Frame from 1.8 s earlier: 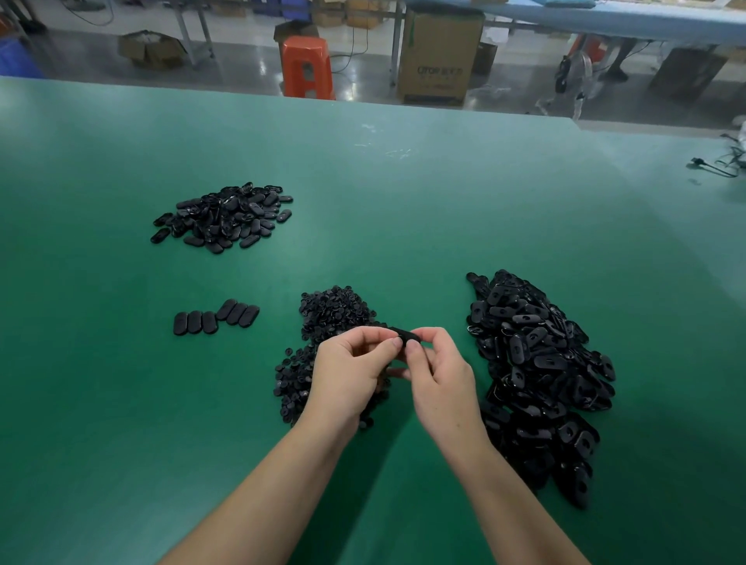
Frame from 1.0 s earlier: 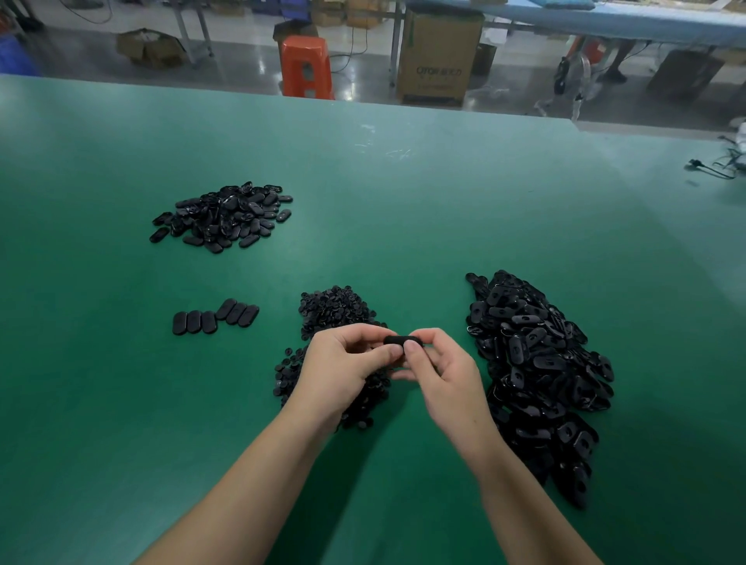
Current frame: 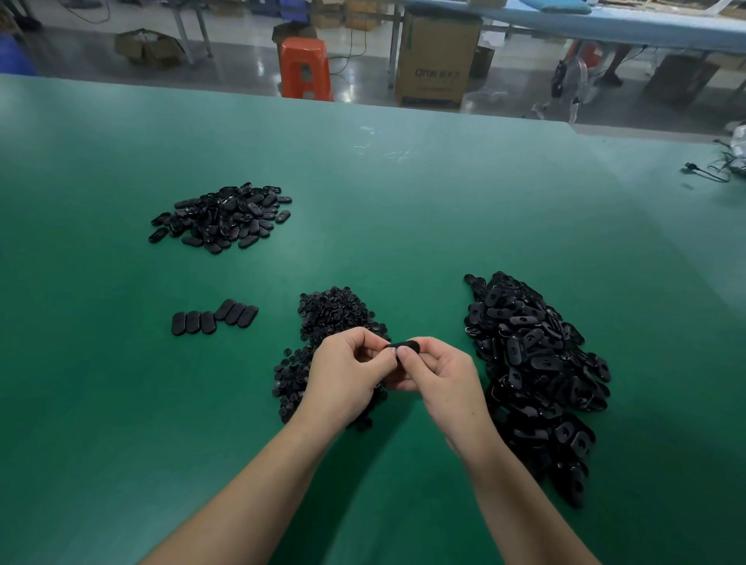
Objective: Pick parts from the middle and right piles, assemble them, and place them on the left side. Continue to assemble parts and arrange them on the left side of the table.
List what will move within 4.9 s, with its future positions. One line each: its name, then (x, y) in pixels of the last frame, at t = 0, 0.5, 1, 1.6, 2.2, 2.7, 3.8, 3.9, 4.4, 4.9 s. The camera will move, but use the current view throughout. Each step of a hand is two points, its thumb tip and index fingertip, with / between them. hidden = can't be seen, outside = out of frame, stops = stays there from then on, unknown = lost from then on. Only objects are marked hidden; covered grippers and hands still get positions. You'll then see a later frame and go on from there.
black oval plastic shell: (403, 347) (390, 347) (283, 319) (270, 324) (250, 319) (247, 304) stops
black oval plastic shell: (178, 323) (178, 323) (178, 323) (178, 323) (164, 321) (157, 319) stops
black oval plastic shell: (192, 322) (192, 322) (192, 322) (192, 322) (179, 321) (172, 315) stops
black oval plastic shell: (207, 322) (207, 322) (207, 322) (207, 322) (189, 324) (187, 313) stops
black oval plastic shell: (234, 313) (234, 313) hidden hidden (209, 322) (219, 308) hidden hidden hidden hidden
black oval plastic shell: (247, 316) (247, 316) (247, 317) (248, 317) (232, 322) (230, 309) stops
left hand: (394, 350)/(390, 357) (383, 358)/(387, 339) (284, 325)/(271, 319) (269, 341)/(263, 310) (266, 344)/(248, 314) (263, 327)/(239, 294) (253, 333)/(234, 304) (252, 333)/(233, 304) (251, 330)/(234, 306) (255, 331)/(237, 312)
right hand: (399, 352)/(392, 355) (390, 350)/(384, 357) (408, 340)/(413, 331) (409, 338)/(409, 332) (409, 339)/(407, 334) (399, 339)/(401, 335) (442, 325)/(457, 300) (453, 335)/(471, 297) (467, 331)/(472, 321) (478, 322)/(481, 320)

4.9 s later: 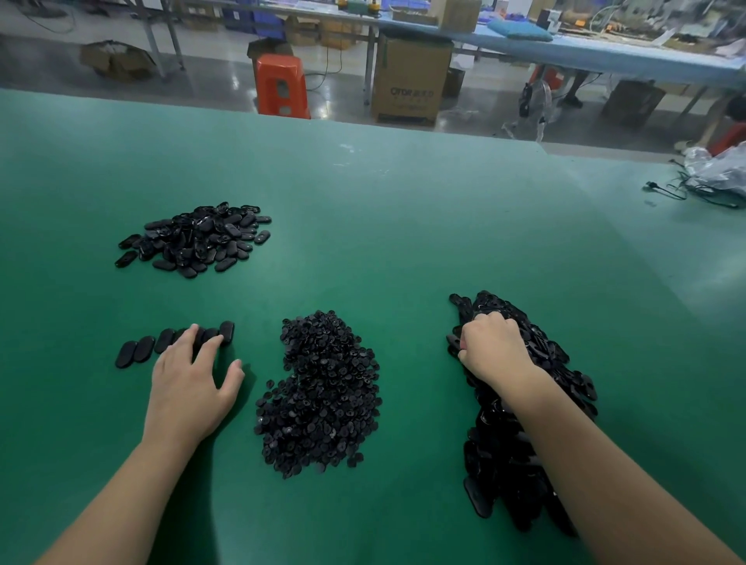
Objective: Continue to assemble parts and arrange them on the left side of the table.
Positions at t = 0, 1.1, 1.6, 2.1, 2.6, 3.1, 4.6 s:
black oval plastic shell: hidden (391, 352) (401, 354) (397, 362) (399, 360) (404, 360) (403, 368)
small black round insert: hidden hidden hidden hidden hidden (286, 363) (369, 361)
left hand: (235, 362)/(214, 341) (230, 365)/(216, 345) (268, 360)/(271, 357) (272, 375)/(278, 370) (272, 384)/(277, 379) (285, 366)/(284, 369) (366, 367)/(376, 353)
right hand: (466, 343)/(469, 341) (395, 358)/(392, 354) (405, 364)/(400, 342) (408, 367)/(394, 349) (407, 365)/(398, 345) (411, 358)/(393, 358) (410, 369)/(405, 360)

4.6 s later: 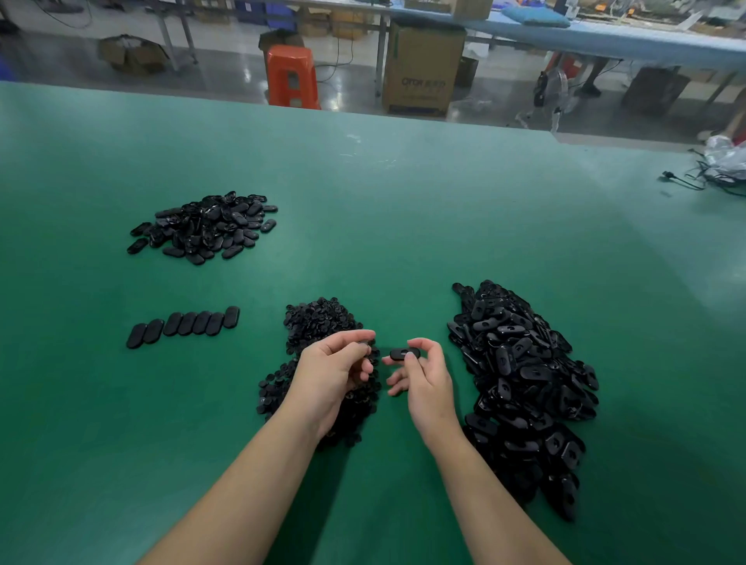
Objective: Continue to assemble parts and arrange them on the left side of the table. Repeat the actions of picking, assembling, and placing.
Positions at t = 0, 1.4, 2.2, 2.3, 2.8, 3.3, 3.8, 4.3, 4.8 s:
black oval plastic shell: (403, 354) (409, 351) (413, 352) (413, 352) (415, 353) (411, 353) (289, 313) (251, 319) (245, 314)
small black round insert: (368, 346) (402, 349) hidden hidden hidden hidden hidden hidden hidden
left hand: (365, 351)/(376, 338) (397, 347)/(401, 350) (401, 353)/(404, 354) (401, 354)/(404, 355) (407, 353)/(404, 355) (403, 352)/(406, 341) (292, 314)/(284, 301) (256, 326)/(242, 332) (253, 333)/(239, 328)
right hand: (410, 355)/(405, 346) (408, 356)/(400, 347) (412, 356)/(403, 352) (414, 357)/(404, 352) (413, 355)/(403, 352) (414, 355)/(407, 349) (408, 354)/(398, 347) (401, 357)/(390, 353) (400, 360)/(391, 358)

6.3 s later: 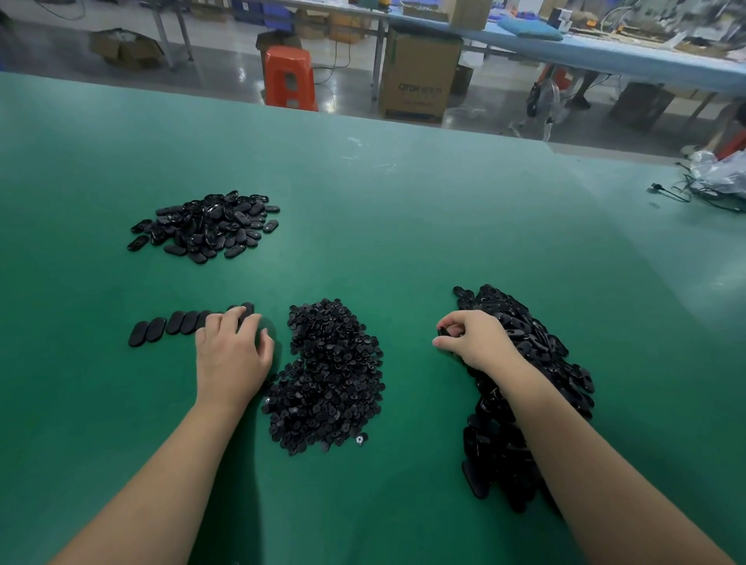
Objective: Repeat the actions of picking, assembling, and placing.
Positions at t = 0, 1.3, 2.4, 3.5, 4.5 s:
black oval plastic shell: (444, 333) (406, 350) (403, 353) (403, 354) (408, 358)
small black round insert: hidden hidden hidden (286, 338) (381, 331)
left hand: (259, 335)/(250, 326) (259, 334)/(253, 328) (294, 335)/(282, 344) (279, 330)/(275, 331) (376, 334)/(384, 331)
right hand: (435, 337)/(440, 326) (406, 349)/(405, 346) (404, 357)/(396, 353) (400, 355)/(398, 358) (411, 357)/(410, 352)

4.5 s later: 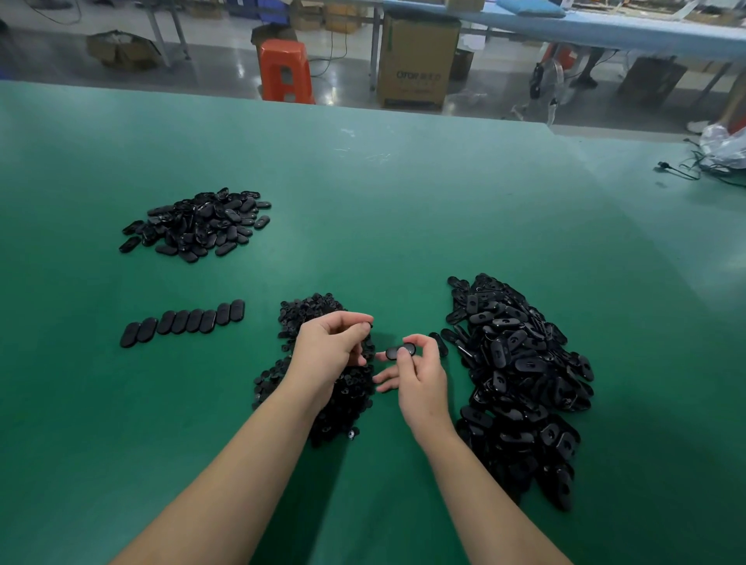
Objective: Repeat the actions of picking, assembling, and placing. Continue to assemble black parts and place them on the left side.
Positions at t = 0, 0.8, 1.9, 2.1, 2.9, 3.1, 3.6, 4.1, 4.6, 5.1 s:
black oval plastic shell: (400, 351) (402, 347) (401, 347) (402, 348) (404, 348) (403, 347) (402, 348) (263, 310) (264, 310) (219, 314)
black oval plastic shell: (129, 334) (129, 334) (129, 334) (129, 334) (129, 334) (129, 334) (129, 334) (129, 334) (129, 334) (95, 338)
black oval plastic shell: (147, 330) (147, 330) (147, 330) (147, 330) (147, 330) (147, 330) (147, 330) (147, 330) (147, 330) (112, 333)
black oval plastic shell: (166, 322) (166, 322) (166, 322) (166, 322) (166, 322) (166, 322) (166, 322) (166, 322) (166, 322) (130, 327)
black oval plastic shell: (179, 322) (179, 322) (179, 322) (179, 322) (179, 322) (179, 322) (179, 322) (179, 322) (179, 322) (144, 327)
black oval plastic shell: (194, 320) (194, 320) (194, 320) (194, 320) (194, 320) (194, 320) (194, 320) (194, 320) (194, 320) (159, 325)
black oval plastic shell: (207, 322) (207, 322) (207, 322) (207, 322) (207, 322) (207, 322) (207, 322) (207, 322) (190, 323) (173, 324)
small black round insert: (369, 325) (396, 343) hidden hidden hidden hidden hidden hidden hidden hidden
left hand: (365, 328)/(372, 324) (390, 345)/(394, 345) (393, 350)/(391, 350) (392, 350)/(393, 351) (394, 347)/(392, 350) (392, 346)/(392, 349) (393, 346)/(397, 334) (264, 312)/(253, 312) (263, 318)/(257, 314) (229, 331)/(212, 312)
right hand: (403, 350)/(401, 345) (401, 352)/(391, 339) (404, 351)/(394, 345) (404, 351)/(394, 346) (402, 351)/(395, 346) (401, 348)/(396, 346) (406, 349)/(398, 342) (397, 349)/(392, 340) (395, 351)/(387, 347) (393, 352)/(385, 350)

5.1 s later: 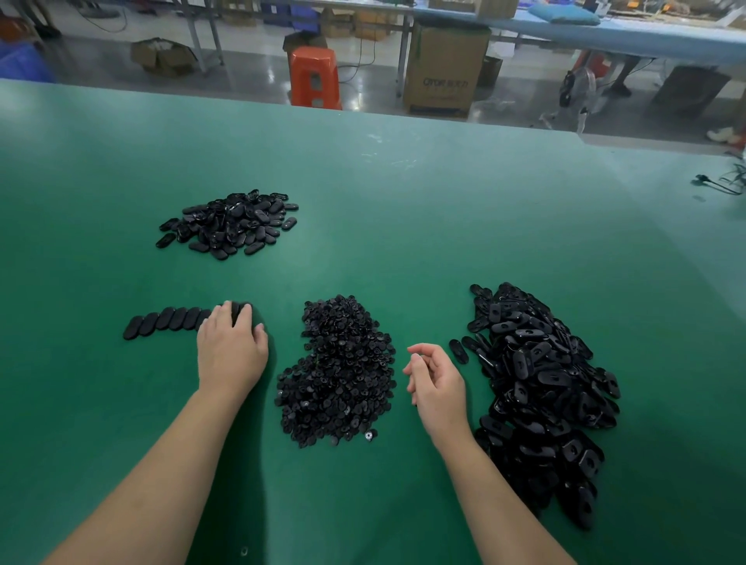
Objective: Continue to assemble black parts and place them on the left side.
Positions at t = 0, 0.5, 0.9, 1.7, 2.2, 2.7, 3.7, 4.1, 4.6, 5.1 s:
black oval plastic shell: (458, 352) (458, 352) (450, 351) (436, 349) (414, 343) (417, 344) (416, 345) (420, 343) stops
small black round insert: hidden hidden hidden hidden (286, 324) (288, 331) (386, 324) (411, 339) (419, 338) hidden
left hand: (255, 327)/(240, 309) (293, 335)/(299, 328) (302, 341)/(304, 337) (294, 333)/(294, 336) (278, 321)/(285, 326) (280, 324)/(288, 327) (376, 323)/(394, 320) (400, 336)/(409, 336) (409, 337)/(415, 339) (422, 341)/(415, 328)
right hand: (414, 357)/(406, 354) (411, 358)/(403, 356) (438, 352)/(458, 327) (435, 354)/(433, 329) (420, 345)/(416, 340) (429, 345)/(423, 339) (428, 346)/(418, 340) (428, 348)/(418, 339) (427, 347)/(419, 337) (431, 348)/(424, 342)

